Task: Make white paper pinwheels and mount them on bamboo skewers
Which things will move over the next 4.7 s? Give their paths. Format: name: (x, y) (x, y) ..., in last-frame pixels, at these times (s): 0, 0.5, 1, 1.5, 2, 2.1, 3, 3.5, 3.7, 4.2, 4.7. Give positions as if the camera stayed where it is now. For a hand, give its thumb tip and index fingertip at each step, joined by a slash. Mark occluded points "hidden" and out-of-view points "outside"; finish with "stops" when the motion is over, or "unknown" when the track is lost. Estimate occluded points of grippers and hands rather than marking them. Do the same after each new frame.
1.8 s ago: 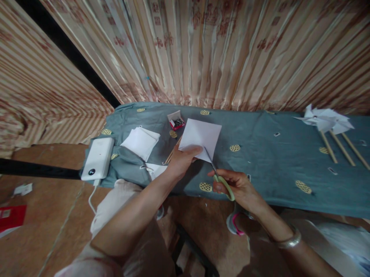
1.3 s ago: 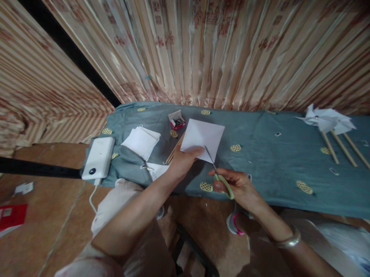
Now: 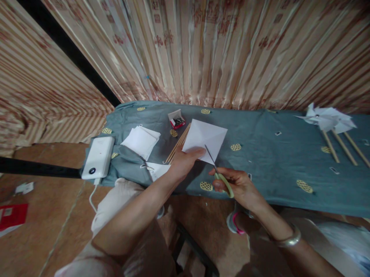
white paper square with diagonal creases: (205, 141) (202, 139) (203, 138) (225, 165) (228, 158) (231, 156) (236, 146) (198, 136) (194, 134) (200, 138) (200, 139)
green-handled scissors: (219, 174) (216, 176) (247, 157) (250, 144) (257, 141) (262, 139) (266, 141) (231, 160) (219, 175) stops
left hand: (208, 151)/(202, 145) (203, 146)/(199, 145) (204, 145)/(198, 144) (219, 169)/(217, 169) (221, 166)/(220, 164) (219, 165)/(217, 170) (227, 166)/(223, 162) (194, 134)/(196, 133) (189, 133)/(194, 133) (196, 137)/(199, 135) (195, 137)/(197, 135)
right hand: (212, 182)/(211, 176) (208, 188)/(209, 179) (237, 165)/(233, 158) (230, 155)/(236, 147) (236, 147)/(241, 146) (240, 146)/(247, 143) (246, 141)/(254, 143) (226, 166)/(216, 160) (216, 187)/(208, 178) (213, 187)/(208, 178) (211, 189)/(209, 180)

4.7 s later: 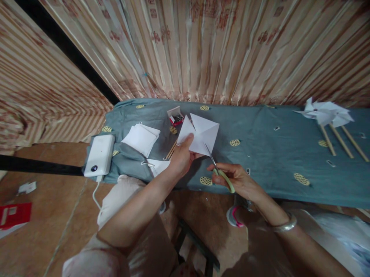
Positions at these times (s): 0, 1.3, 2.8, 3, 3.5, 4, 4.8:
white paper square with diagonal creases: (199, 135) (200, 136) (200, 137) (201, 137) (195, 133) (218, 159) (212, 144)
green-handled scissors: (218, 170) (217, 167) (217, 166) (217, 168) (235, 174) (252, 148) (240, 145)
left hand: (195, 133)/(197, 131) (196, 134)/(199, 133) (197, 136)/(200, 135) (198, 136)/(200, 135) (193, 131)/(192, 131) (217, 154)/(214, 156) (224, 154)/(218, 146)
right hand: (210, 183)/(209, 174) (209, 181)/(210, 172) (207, 178)/(208, 171) (207, 180)/(209, 173) (231, 185)/(227, 179) (235, 155)/(237, 147) (223, 149)/(230, 145)

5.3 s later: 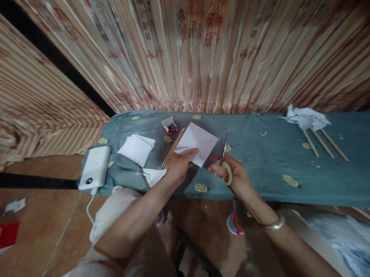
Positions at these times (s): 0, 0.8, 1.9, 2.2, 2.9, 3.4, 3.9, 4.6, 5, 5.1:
green-handled scissors: (223, 162) (207, 178) (208, 176) (208, 176) (208, 175) (209, 174) (209, 174) (209, 173) (215, 178) (224, 180)
left hand: (201, 149)/(196, 147) (200, 149)/(194, 149) (201, 153)/(195, 154) (201, 153)/(196, 151) (200, 152)/(195, 149) (202, 153)/(198, 151) (204, 155)/(199, 156) (202, 154)/(199, 152) stops
right hand: (210, 166)/(211, 162) (199, 183)/(200, 184) (199, 184)/(202, 182) (199, 184)/(202, 181) (199, 183)/(203, 181) (199, 183)/(203, 181) (199, 183)/(203, 179) (199, 182)/(205, 182) (208, 189)/(211, 184) (218, 187)/(222, 181)

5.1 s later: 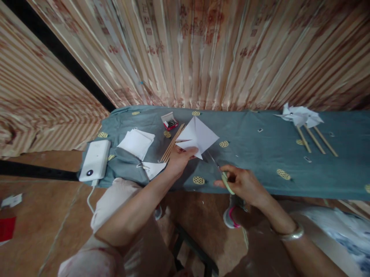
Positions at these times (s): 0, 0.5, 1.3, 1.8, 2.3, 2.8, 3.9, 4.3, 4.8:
white paper square with diagonal creases: (197, 137) (212, 155) (221, 159) (220, 163) stops
green-handled scissors: (221, 173) (251, 155) (251, 150) stops
left hand: (201, 149)/(197, 144) (212, 167)/(208, 160) (221, 177)/(225, 164) (223, 182)/(224, 164) (223, 182)/(224, 164) (225, 182)/(224, 164) (225, 183)/(224, 165) (226, 184)/(225, 165) (224, 178)/(223, 162)
right hand: (215, 179)/(219, 174) (248, 159)/(256, 156) (249, 153)/(252, 149) (227, 155)/(223, 156) (223, 151)/(220, 152) (207, 148)/(209, 148) (215, 145)/(213, 148) (223, 144)/(222, 150) (239, 176)/(244, 186)

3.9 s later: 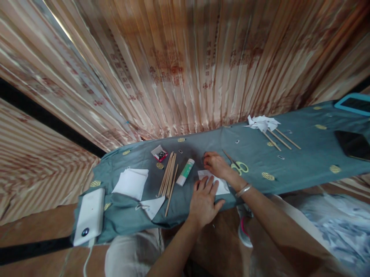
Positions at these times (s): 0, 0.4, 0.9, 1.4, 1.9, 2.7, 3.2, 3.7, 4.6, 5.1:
green and white glue stick: (186, 172) (186, 172) (186, 172) (187, 170) (212, 176) (228, 163) (227, 167) (233, 164) (219, 172) (217, 172)
white glue stick cap: (181, 181) (181, 181) (181, 181) (183, 179) (206, 190) (177, 180) (191, 180) (188, 178) stops
left hand: (224, 201)/(218, 182) (225, 202)/(219, 183) (221, 197)/(216, 181) (188, 179)/(184, 170) (210, 179)/(211, 177) (184, 179)/(183, 173) (194, 181)/(194, 171) (213, 191)/(214, 182) (221, 199)/(218, 185) (221, 199)/(219, 185)
right hand: (206, 165)/(204, 168) (211, 164)/(212, 169) (231, 192)/(239, 201) (227, 188)/(228, 191) (219, 181)/(212, 178) (226, 163)/(225, 164) (225, 165)/(221, 166) (223, 168)/(224, 164) (212, 176)/(217, 174) (210, 176)/(217, 177)

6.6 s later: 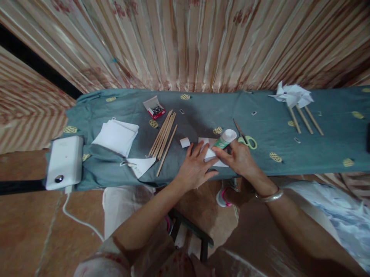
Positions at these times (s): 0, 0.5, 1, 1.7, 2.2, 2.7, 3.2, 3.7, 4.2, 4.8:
green and white glue stick: (221, 143) (218, 143) (221, 144) (219, 141) (220, 144) (222, 142) (244, 124) (227, 131) (225, 133) (222, 136)
white glue stick cap: (185, 142) (185, 142) (185, 142) (185, 142) (185, 142) (185, 142) (185, 142) (184, 141) (191, 143) (195, 145)
left hand: (216, 173)/(219, 157) (217, 173)/(217, 160) (216, 173)/(219, 157) (217, 174)/(220, 158) (218, 176)/(218, 159) (217, 176)/(219, 159) (218, 171)/(216, 151) (186, 144)/(188, 136) (193, 147)/(192, 138) (197, 150)/(195, 139)
right hand: (214, 147)/(220, 149) (210, 149)/(216, 150) (214, 149)/(222, 151) (211, 146)/(219, 148) (212, 149)/(219, 151) (213, 145)/(221, 147) (244, 116)/(240, 125) (224, 128)/(221, 131) (229, 128)/(227, 130) (227, 133)/(222, 134)

